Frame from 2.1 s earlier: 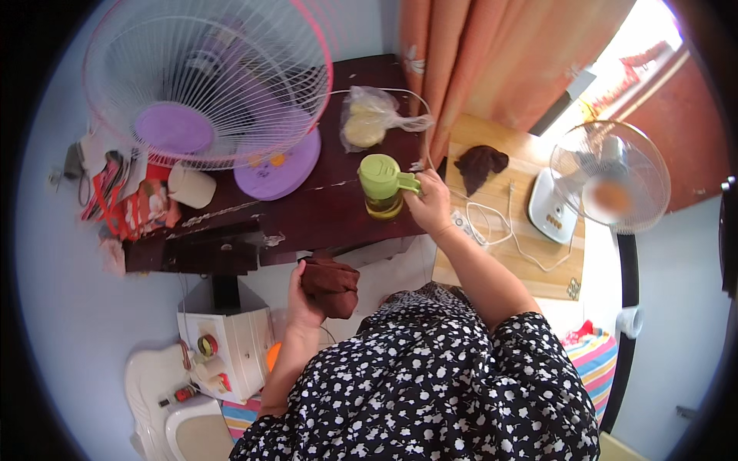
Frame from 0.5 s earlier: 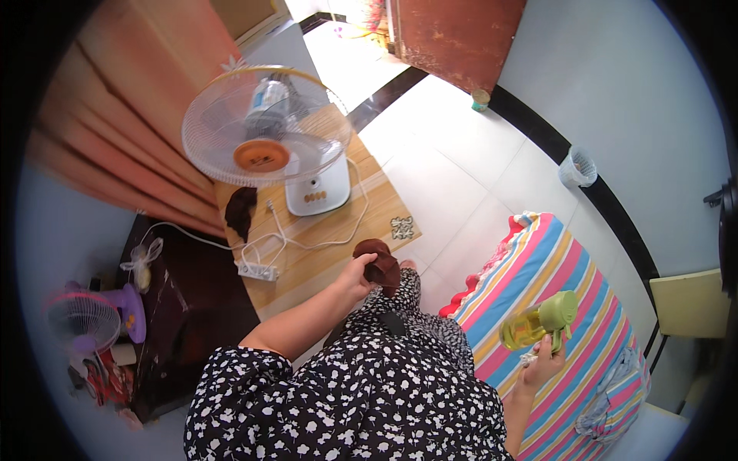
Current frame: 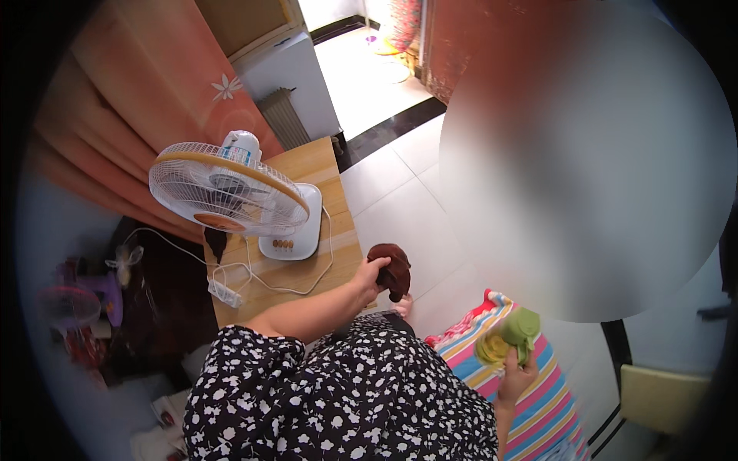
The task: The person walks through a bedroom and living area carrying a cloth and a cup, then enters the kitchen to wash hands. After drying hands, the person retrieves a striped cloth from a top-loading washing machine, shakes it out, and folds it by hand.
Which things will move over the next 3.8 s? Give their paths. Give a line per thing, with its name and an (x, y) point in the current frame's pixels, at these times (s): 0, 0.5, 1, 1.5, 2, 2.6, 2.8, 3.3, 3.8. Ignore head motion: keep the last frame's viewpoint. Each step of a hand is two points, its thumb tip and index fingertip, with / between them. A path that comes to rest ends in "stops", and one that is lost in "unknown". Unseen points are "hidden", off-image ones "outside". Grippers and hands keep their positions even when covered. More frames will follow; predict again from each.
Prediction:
clear cup with green lid and handle: (509, 337) (522, 199) (450, 124) (365, 99) (323, 93) (308, 96) (303, 97) (291, 115) (284, 136)
reddish-brown cloth: (391, 270) (397, 227) (379, 217) (316, 163) (277, 176) (251, 215) (265, 196) (319, 195) (325, 147)
left hand: (388, 259)/(386, 252) (390, 219)/(389, 217) (369, 214)/(368, 214) (312, 159)/(308, 166) (273, 174)/(272, 190) (268, 198)/(260, 204) (285, 184)/(280, 187) (334, 189)/(331, 195) (331, 150)/(320, 158)
right hand: (512, 350)/(515, 344) (534, 193)/(537, 214) (460, 123)/(469, 132) (374, 92)/(383, 93) (330, 83)/(335, 83) (311, 83)/(318, 81) (308, 83)/(312, 81) (290, 103)/(295, 100) (282, 125)/(287, 124)

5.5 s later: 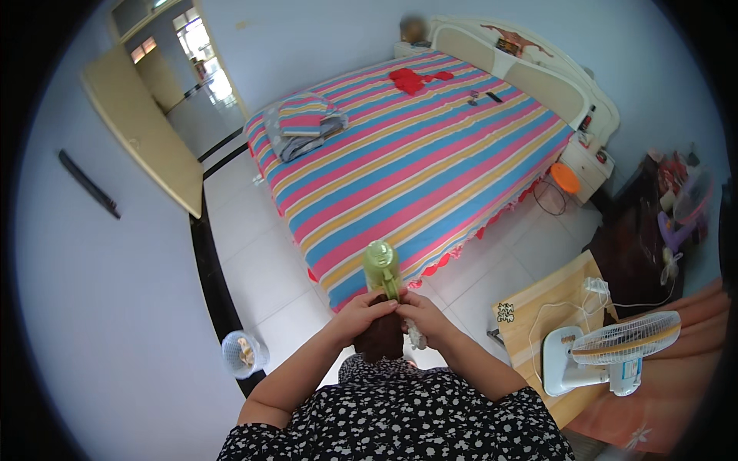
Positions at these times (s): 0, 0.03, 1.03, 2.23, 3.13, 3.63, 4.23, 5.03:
clear cup with green lid and handle: (382, 270) (390, 261) (573, 193) (605, 149) (598, 154) (577, 145) (571, 137) (576, 144)
reddish-brown cloth: (379, 333) (384, 325) (555, 193) (597, 148) (590, 151) (568, 147) (562, 138) (565, 144)
black smartphone: (494, 97) (494, 97) (494, 97) (494, 97) (494, 97) (494, 97) (488, 98) (542, 135)
crumpled white tissue: (415, 335) (419, 329) hidden hidden (589, 154) (568, 149) (562, 139) (562, 144)
left hand: (395, 302)/(406, 296) (401, 294)/(412, 287) (554, 185)/(563, 183) (600, 143)/(600, 145) (592, 148)/(592, 152) (527, 117)/(526, 115) (494, 108)/(484, 97) (533, 144)/(536, 136)
right hand: (393, 306)/(384, 301) (398, 298)/(388, 292) (556, 197)/(559, 201) (597, 149)/(599, 155) (591, 150)/(592, 156) (571, 144)/(573, 151) (565, 134)/(569, 142) (568, 140)/(570, 149)

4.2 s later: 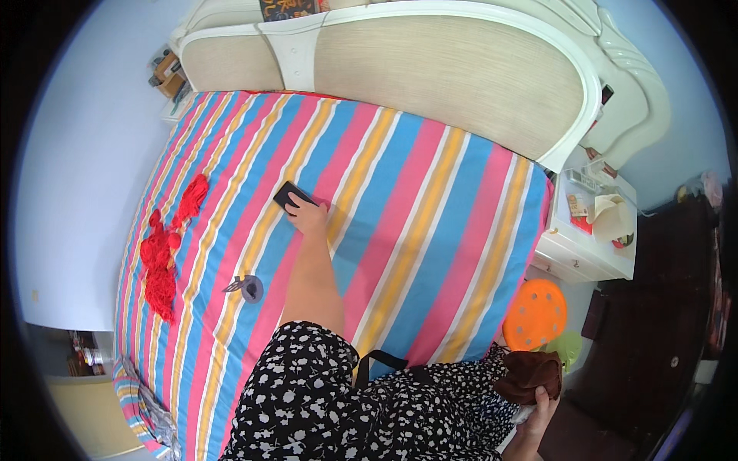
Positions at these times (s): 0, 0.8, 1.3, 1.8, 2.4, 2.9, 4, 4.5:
clear cup with green lid and handle: (564, 350) (565, 397) (555, 395) (553, 403) (552, 398) (553, 400) (551, 407) (567, 398)
reddish-brown cloth: (529, 376) (530, 414) (519, 415) (518, 422) (516, 418) (518, 420) (515, 425) (536, 412)
black smartphone: (294, 201) (471, 293) (469, 292) (465, 299) (464, 283) (468, 283) (456, 274) (498, 308)
crumpled white tissue: (522, 415) (511, 446) (500, 448) (498, 454) (499, 449) (500, 452) (495, 455) (514, 439)
left hand: (324, 205)/(287, 194) (450, 309)/(456, 272) (449, 306)/(446, 274) (436, 295)/(457, 271) (472, 290)/(456, 249) (471, 284)/(467, 245) (462, 276)/(450, 237) (535, 408)/(552, 375)
right hand: (541, 387)/(550, 366) (536, 426)/(546, 406) (522, 429)/(531, 407) (520, 434)/(530, 413) (519, 430)/(528, 409) (521, 433)/(531, 410) (518, 438)/(530, 416) (535, 418)/(549, 403)

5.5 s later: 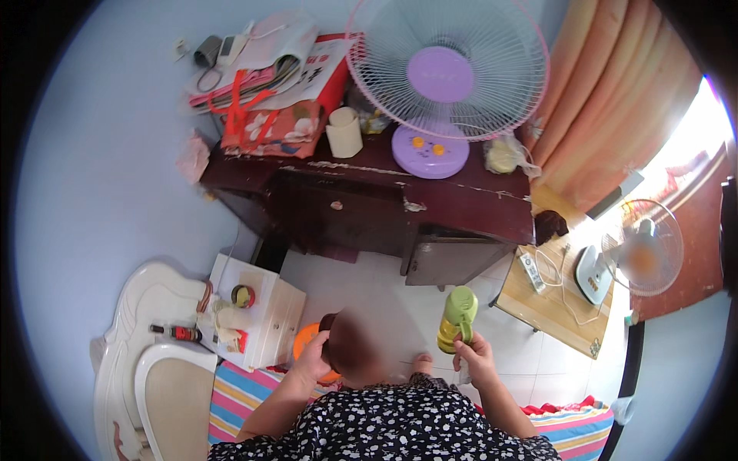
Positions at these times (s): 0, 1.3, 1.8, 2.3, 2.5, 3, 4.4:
clear cup with green lid and handle: (457, 319) (589, 363) (600, 407) (610, 450) (619, 441) (659, 421) hidden
reddish-brown cloth: (344, 342) (532, 239) (561, 308) (606, 372) (626, 363) (659, 360) hidden
crumpled white tissue: (465, 371) (565, 386) (578, 426) outside (605, 452) (651, 426) hidden
left hand: (330, 331)/(344, 327) (521, 247)/(539, 236) (569, 300)/(571, 298) (620, 348)/(613, 364) (634, 349)/(630, 361) (664, 353)/(661, 359) unknown
right hand: (457, 343)/(454, 341) (585, 373)/(583, 372) (596, 417)/(594, 415) (604, 454)/(601, 453) (615, 447)/(612, 445) (656, 424)/(653, 423) unknown

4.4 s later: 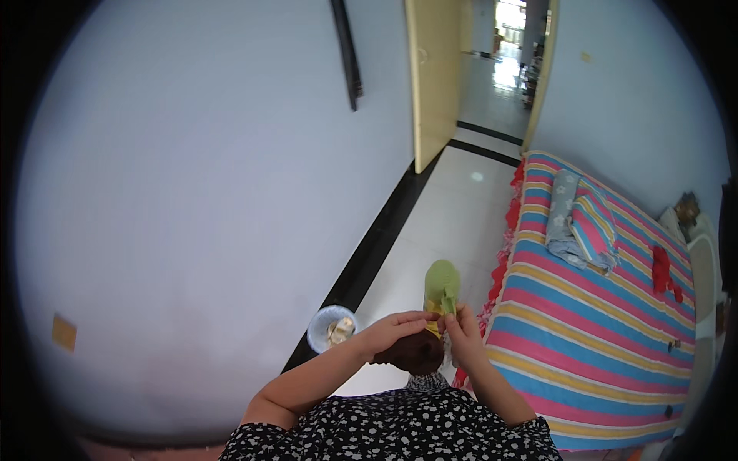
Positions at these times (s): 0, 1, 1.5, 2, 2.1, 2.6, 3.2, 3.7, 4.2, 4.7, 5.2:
clear cup with green lid and handle: (441, 294) (480, 115) (503, 100) (510, 80) (512, 77) (535, 65) (551, 66) (527, 58) (503, 57) (505, 49) (489, 42)
reddish-brown cloth: (413, 350) (468, 130) (489, 105) (502, 85) (503, 81) (525, 67) (542, 67) (518, 60) (501, 60) (506, 53) (495, 47)
crumpled white tissue: hidden hidden (523, 135) (529, 97) (534, 91) (556, 75) (584, 65) (530, 67) (520, 60) (511, 54) (498, 46)
left hand: (423, 322)/(437, 317) (476, 121)/(477, 126) (496, 100)/(496, 104) (506, 81)/(506, 85) (508, 77)/(508, 81) (530, 65)/(529, 68) (546, 65)/(546, 69) (523, 57)/(523, 61) (502, 57)/(502, 60) (507, 50)/(506, 51) (495, 44)/(494, 44)
right hand: (446, 314)/(446, 312) (506, 142)/(501, 145) (526, 127)/(525, 129) (527, 94)/(528, 93) (530, 90)/(531, 88) (557, 71)/(561, 68) (585, 63)/(590, 58) (530, 65)/(530, 66) (504, 58)/(502, 61) (507, 51)/(506, 53) (494, 43)/(493, 44)

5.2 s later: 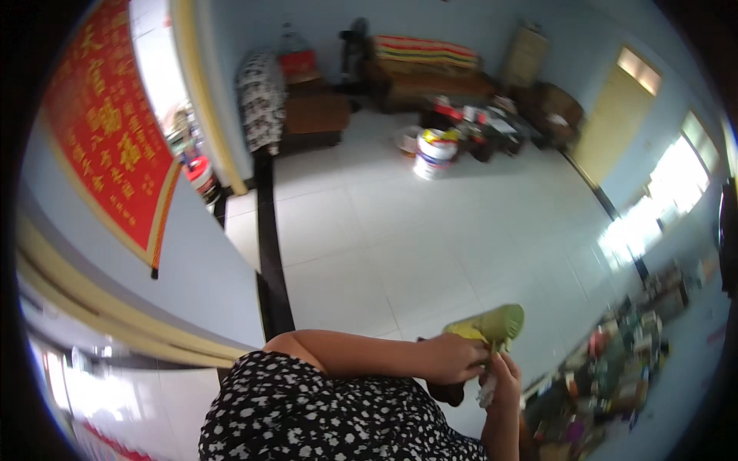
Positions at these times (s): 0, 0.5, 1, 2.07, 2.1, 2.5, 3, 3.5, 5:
clear cup with green lid and handle: (485, 328) (541, 244) (586, 225) (639, 251) (639, 248) (639, 222) (652, 229) (657, 218) (664, 205)
reddish-brown cloth: (445, 390) (542, 302) (590, 251) (617, 210) (618, 209) (623, 195) (637, 201) (634, 193) (651, 190)
crumpled white tissue: (487, 390) (560, 283) (600, 248) hidden hidden hidden hidden (658, 222) (665, 207)
left hand: (479, 373)/(487, 361) (555, 279)/(557, 259) (592, 232)/(590, 226) (615, 202)/(618, 206) (616, 202)/(619, 205) (621, 190)/(625, 192) (636, 195)/(638, 199) (632, 189)/(635, 191) (651, 189)/(652, 190)
right hand: (496, 354)/(488, 356) (557, 258)/(550, 259) (595, 227)/(590, 231) (641, 253)/(639, 255) (641, 250)/(639, 252) (643, 225)/(641, 226) (653, 231)/(652, 234) (658, 219)/(657, 221) (665, 206)/(665, 207)

